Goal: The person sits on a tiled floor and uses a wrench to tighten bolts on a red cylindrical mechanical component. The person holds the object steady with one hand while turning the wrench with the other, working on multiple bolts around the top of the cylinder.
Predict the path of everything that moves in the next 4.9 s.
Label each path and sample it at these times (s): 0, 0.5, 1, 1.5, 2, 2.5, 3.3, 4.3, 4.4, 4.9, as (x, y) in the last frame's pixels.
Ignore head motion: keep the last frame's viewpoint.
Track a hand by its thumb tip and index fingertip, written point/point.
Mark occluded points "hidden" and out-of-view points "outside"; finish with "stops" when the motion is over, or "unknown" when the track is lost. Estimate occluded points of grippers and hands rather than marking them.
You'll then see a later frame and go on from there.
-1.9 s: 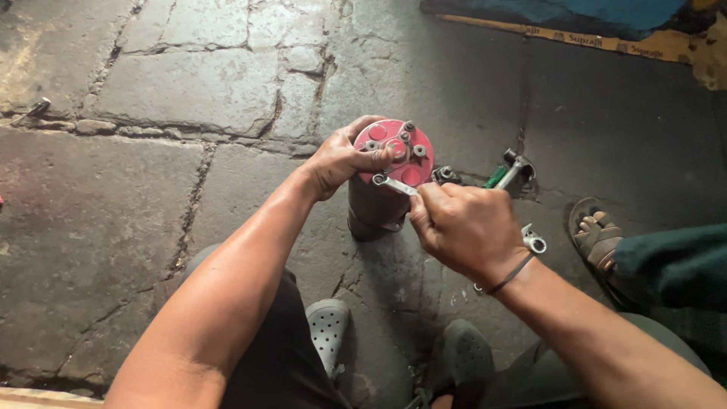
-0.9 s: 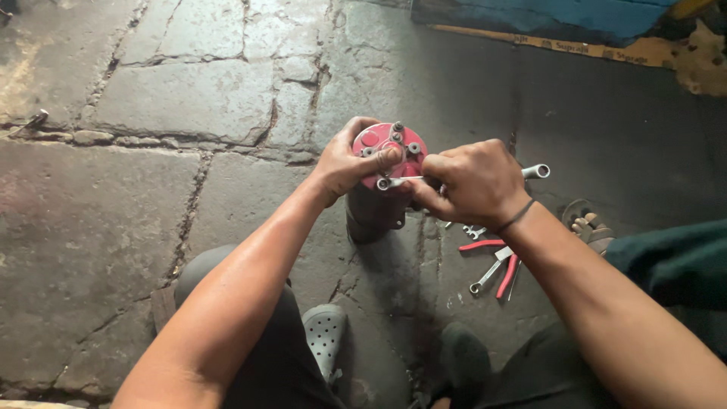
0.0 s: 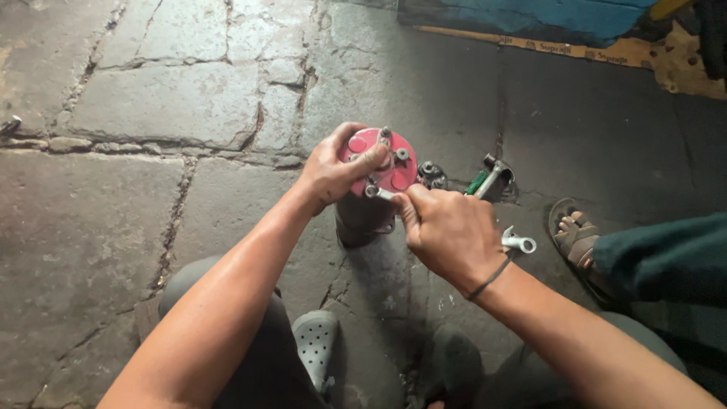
long silver ring wrench: (448, 217) (447, 176) (454, 186) (449, 215) (444, 170) (440, 222) (442, 213) (424, 241) (415, 253) (443, 213)
left hand: (385, 154)/(373, 135) (387, 170)/(379, 137) (389, 168)/(374, 136) (387, 166)/(375, 137) (386, 170)/(375, 137) (383, 169)/(374, 137) stops
right hand: (395, 199)/(413, 209) (401, 181)/(426, 184) (396, 165)/(417, 182) (395, 190)/(412, 202) (392, 160)/(411, 169) (393, 195)/(400, 202) (389, 195)/(396, 193) (385, 207)/(381, 214) (381, 208)/(376, 215) (396, 188)/(392, 186)

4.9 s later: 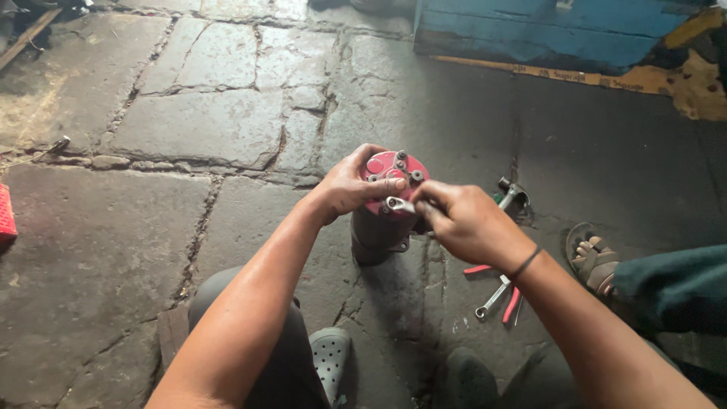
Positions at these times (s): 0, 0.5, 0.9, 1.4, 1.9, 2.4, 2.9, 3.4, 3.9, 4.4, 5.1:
long silver ring wrench: (463, 231) (460, 227) (480, 208) (473, 201) (460, 201) (474, 188) (475, 199) (462, 202) (470, 186) (460, 198) (465, 186)
left hand: (404, 186)/(394, 158) (396, 187)/(376, 156) (385, 214)/(385, 202) (392, 216)/(390, 203) (393, 219)/(384, 209) (386, 221)/(391, 209) (387, 224)/(394, 210) (391, 225)/(391, 206) (367, 175)/(365, 169) (392, 154)/(397, 159) (393, 160)/(400, 163)
right hand: (419, 206)/(415, 205) (414, 207)/(414, 210) (448, 178)/(448, 182) (438, 163)/(438, 166) (426, 165)/(426, 168) (431, 172)/(421, 158) (436, 165)/(427, 157) (429, 168)/(418, 163) (438, 152)/(426, 149) (427, 166)/(429, 170) (477, 200)/(475, 193)

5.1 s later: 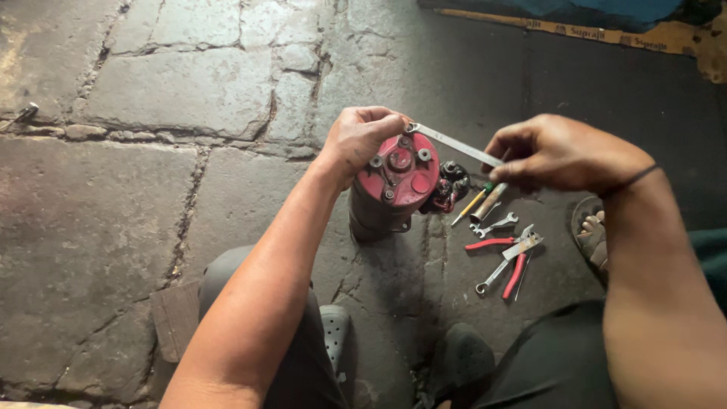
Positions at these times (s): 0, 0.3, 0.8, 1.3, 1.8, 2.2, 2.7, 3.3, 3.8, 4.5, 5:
long silver ring wrench: (479, 156) (493, 114) (468, 186) (483, 160) (472, 175) (494, 117) (491, 141) (476, 174) (491, 127) (452, 193) (483, 132)
right hand: (492, 171)/(489, 164) (505, 125)/(478, 112) (444, 183)/(445, 163) (471, 156)/(453, 135) (453, 168)/(446, 139) (472, 125)/(452, 114) (468, 146)/(451, 125) (453, 169)/(448, 143) (478, 132)/(463, 122) (435, 183)/(438, 145) (479, 145)/(463, 132)

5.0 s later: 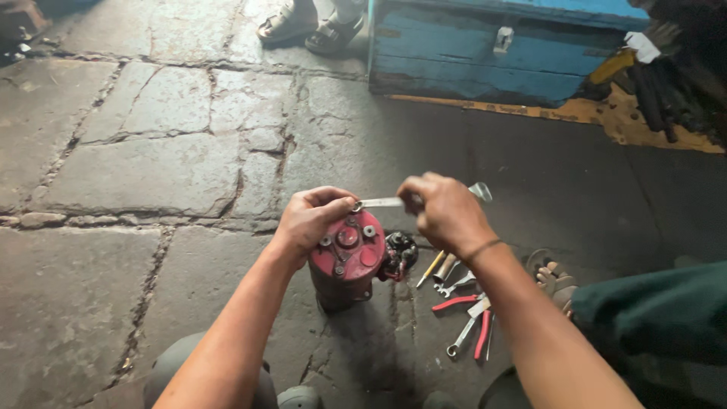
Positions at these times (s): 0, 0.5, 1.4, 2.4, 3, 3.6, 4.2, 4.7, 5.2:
long silver ring wrench: (418, 200) (408, 236) (419, 209) (422, 220) (412, 233) (412, 232) (402, 249) (413, 230) (415, 231)
right hand: (417, 212)/(401, 202) (399, 242)/(395, 221) (408, 216)/(389, 201) (407, 224)/(395, 211) (401, 233)/(395, 217) (395, 237)/(395, 216) (392, 242)/(390, 222) (403, 234)/(400, 216) (398, 230)/(397, 212)

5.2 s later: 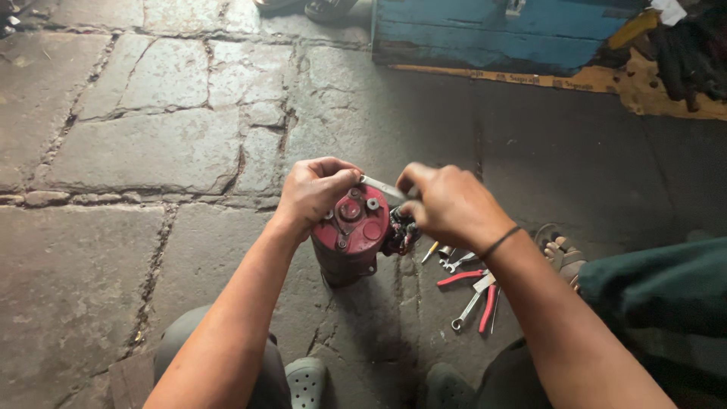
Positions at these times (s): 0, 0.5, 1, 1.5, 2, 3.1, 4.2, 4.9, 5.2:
long silver ring wrench: (423, 206) (433, 174) (428, 168) (422, 178) (416, 212) (409, 222) (409, 221) (423, 188) (417, 212)
right hand: (405, 205)/(405, 186) (415, 186)/(404, 175) (415, 178)/(403, 167) (414, 187)/(400, 176) (402, 211)/(398, 192) (401, 216)/(399, 198) (396, 223)/(399, 200) (397, 191)/(386, 177) (386, 204)/(386, 183)

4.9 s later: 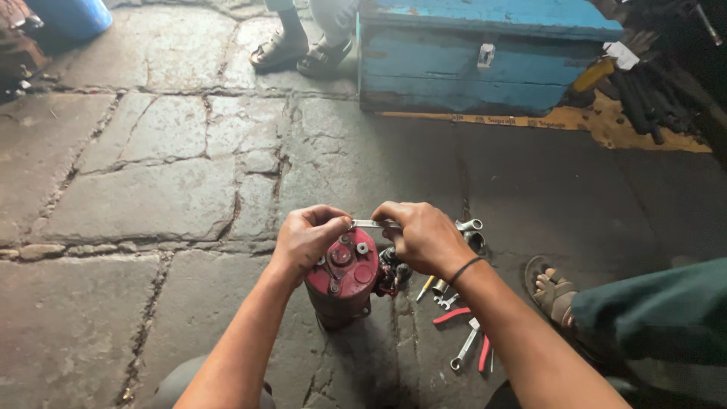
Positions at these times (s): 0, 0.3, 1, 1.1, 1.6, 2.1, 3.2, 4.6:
long silver ring wrench: (412, 225) (409, 247) (409, 243) (408, 250) (420, 228) (412, 248) (413, 214) (401, 259)
right hand: (388, 229)/(378, 216) (379, 242)/(378, 222) (387, 240)/(384, 220) (388, 251)/(384, 226) (393, 229)/(387, 216) (389, 250)/(386, 229) (404, 223)/(391, 216) (381, 253)/(380, 234)

